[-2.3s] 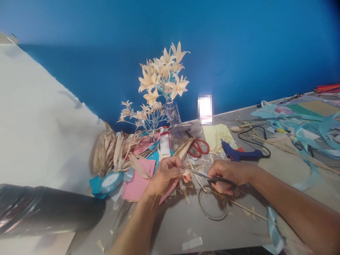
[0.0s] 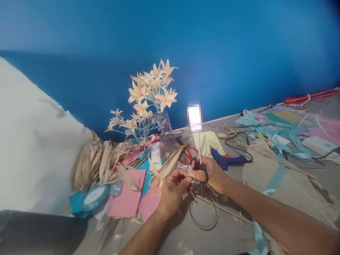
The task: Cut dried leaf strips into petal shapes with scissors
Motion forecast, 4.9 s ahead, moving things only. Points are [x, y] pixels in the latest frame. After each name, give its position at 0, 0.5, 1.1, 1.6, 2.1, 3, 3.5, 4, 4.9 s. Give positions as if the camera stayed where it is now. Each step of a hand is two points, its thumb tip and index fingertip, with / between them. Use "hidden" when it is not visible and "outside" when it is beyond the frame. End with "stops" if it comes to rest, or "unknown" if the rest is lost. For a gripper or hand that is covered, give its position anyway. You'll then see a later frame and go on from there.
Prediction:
black-handled scissors: [200, 163] [204, 154] [203, 158] [191, 177] [187, 179] [194, 163] [213, 142] [221, 135] [203, 154]
small dried leaf petal piece: [190, 171] [182, 160] [191, 167] [174, 161] [170, 162] [178, 165] [182, 136] hidden hidden
left hand: [194, 177]/[190, 180] [189, 167]/[182, 167] [189, 166]/[190, 172] [177, 162]/[173, 166] [174, 162]/[170, 167] [176, 163]/[176, 169] [189, 139]/[188, 142] [191, 131]/[187, 130] [162, 156]/[155, 172]
right hand: [190, 176]/[193, 170] [194, 163]/[196, 161] [192, 171]/[195, 165] [191, 180]/[194, 195] [187, 187]/[201, 202] [187, 173]/[192, 180] [204, 148]/[207, 157] [211, 139]/[212, 152] [196, 157]/[199, 167]

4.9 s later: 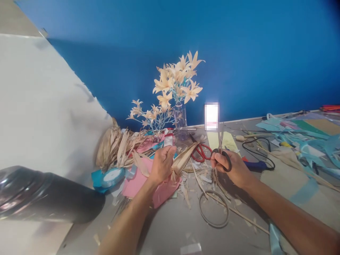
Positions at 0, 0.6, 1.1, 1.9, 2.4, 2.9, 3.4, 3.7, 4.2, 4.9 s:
black-handled scissors: [220, 152] [216, 153] [214, 156] [219, 156] [213, 158] [241, 142] [254, 135] [258, 133] [257, 133] [218, 159]
long dried leaf strip: hidden hidden [173, 157] [202, 161] [207, 183] [231, 167] [244, 159] [245, 157] [242, 156] [206, 174]
left hand: [178, 147]/[170, 162] [191, 166]/[192, 173] [162, 163]/[162, 163] [202, 170]/[197, 175] [214, 181]/[210, 184] [192, 163]/[192, 167] [196, 138]/[196, 143] [204, 113]/[204, 116] [205, 112]/[200, 109] [212, 169]/[207, 176]
right hand: [213, 154]/[214, 165] [209, 158]/[213, 166] [206, 163]/[212, 169] [207, 163]/[209, 163] [205, 169]/[208, 167] [226, 147]/[233, 150] [240, 137]/[242, 140] [243, 137]/[246, 141] [241, 140]/[243, 141] [209, 169]/[213, 165]

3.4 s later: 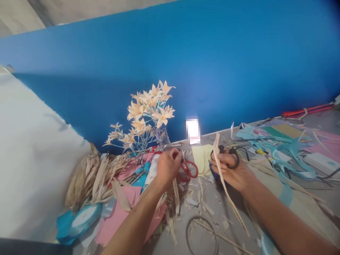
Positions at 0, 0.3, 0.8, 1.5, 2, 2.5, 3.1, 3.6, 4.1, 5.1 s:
black-handled scissors: [227, 152] [230, 149] [229, 149] [199, 179] [196, 184] [197, 185] [195, 184] [192, 185] [193, 184] [193, 181]
long dried leaf strip: [222, 177] [222, 175] [220, 174] [189, 199] [188, 207] [189, 203] [188, 198] [183, 192] [182, 191] [182, 185]
left hand: [179, 158]/[180, 162] [185, 130]/[187, 132] [187, 128]/[182, 125] [193, 193]/[191, 199] [188, 192]/[188, 208] [191, 201]/[192, 210] [192, 200]/[192, 209] [186, 192]/[189, 206] [185, 192]/[189, 205] [186, 194]/[191, 210]
right hand: [216, 155]/[219, 157] [217, 155]/[222, 157] [216, 158]/[220, 157] [191, 192]/[196, 187] [188, 196]/[192, 189] [191, 197]/[191, 191] [185, 199]/[188, 194] [182, 201]/[188, 193] [183, 200]/[188, 191] [188, 201]/[191, 193]

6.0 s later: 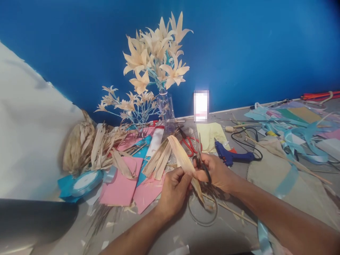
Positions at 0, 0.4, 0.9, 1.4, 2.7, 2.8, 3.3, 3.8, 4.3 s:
black-handled scissors: [200, 160] [199, 160] [201, 159] [208, 145] [207, 157] [209, 158] [201, 161] [192, 175] [192, 175]
long dried leaf strip: [186, 164] [187, 164] [188, 163] [186, 162] [201, 189] [201, 188] [182, 173] [180, 176] [178, 178]
left hand: [191, 171]/[192, 184] [192, 172]/[194, 186] [193, 174]/[196, 183] [190, 172]/[194, 178] [198, 175]/[201, 177] [196, 174]/[199, 177] [184, 167]/[181, 173] [180, 166]/[178, 173] [179, 168]/[177, 174]
right hand: [192, 178]/[196, 169] [192, 175]/[194, 167] [195, 172]/[197, 167] [198, 152]/[202, 157] [197, 174]/[200, 170] [198, 172]/[202, 167] [191, 174]/[195, 172] [184, 188]/[197, 191] [185, 191]/[199, 192]

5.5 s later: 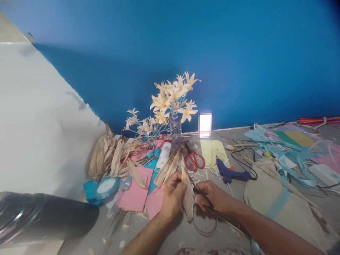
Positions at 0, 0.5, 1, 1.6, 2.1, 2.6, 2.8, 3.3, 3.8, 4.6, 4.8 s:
black-handled scissors: [195, 188] [196, 189] [196, 192] [205, 177] [208, 176] [206, 175] [206, 175] [211, 176] [229, 154] [216, 163] [205, 186]
long dried leaf strip: [188, 191] [186, 193] [184, 195] [196, 194] [206, 198] [198, 198] [199, 198] [200, 199] [164, 229] [199, 182] [196, 183]
left hand: [189, 180]/[184, 186] [188, 181]/[183, 187] [185, 183]/[183, 187] [194, 179]/[192, 186] [188, 168]/[193, 178] unknown
right hand: [191, 200]/[203, 207] [195, 200]/[202, 207] [196, 202]/[204, 211] [196, 190]/[199, 186] [199, 185]/[203, 184] [198, 188]/[201, 182] [198, 189]/[201, 184] [202, 187]/[204, 185] [217, 160]/[219, 159] [206, 174]/[208, 172] [200, 198]/[203, 194]

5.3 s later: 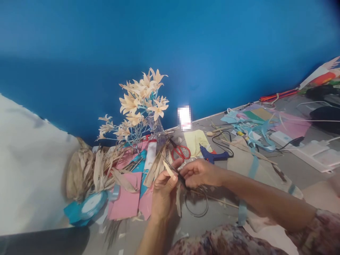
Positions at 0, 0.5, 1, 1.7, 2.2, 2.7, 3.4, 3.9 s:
black-handled scissors: [180, 176] [203, 183] [199, 183] [196, 181] stops
long dried leaf strip: [171, 174] [176, 170] [182, 165] [182, 161] [182, 160] [180, 159] [179, 162] [179, 165]
left hand: [176, 175]/[174, 176] [182, 174]/[175, 179] [186, 169]/[179, 177] [182, 170]/[177, 172] [184, 166]/[178, 171] [180, 166]/[173, 172] [179, 169]/[173, 173] [180, 172]/[174, 175]
right hand: [187, 186]/[181, 182] [208, 185]/[211, 191] [199, 179]/[200, 182] [186, 163]/[185, 167] [179, 168]/[183, 162] [189, 156]/[182, 154] [190, 152]/[180, 153] [191, 151]/[185, 151]

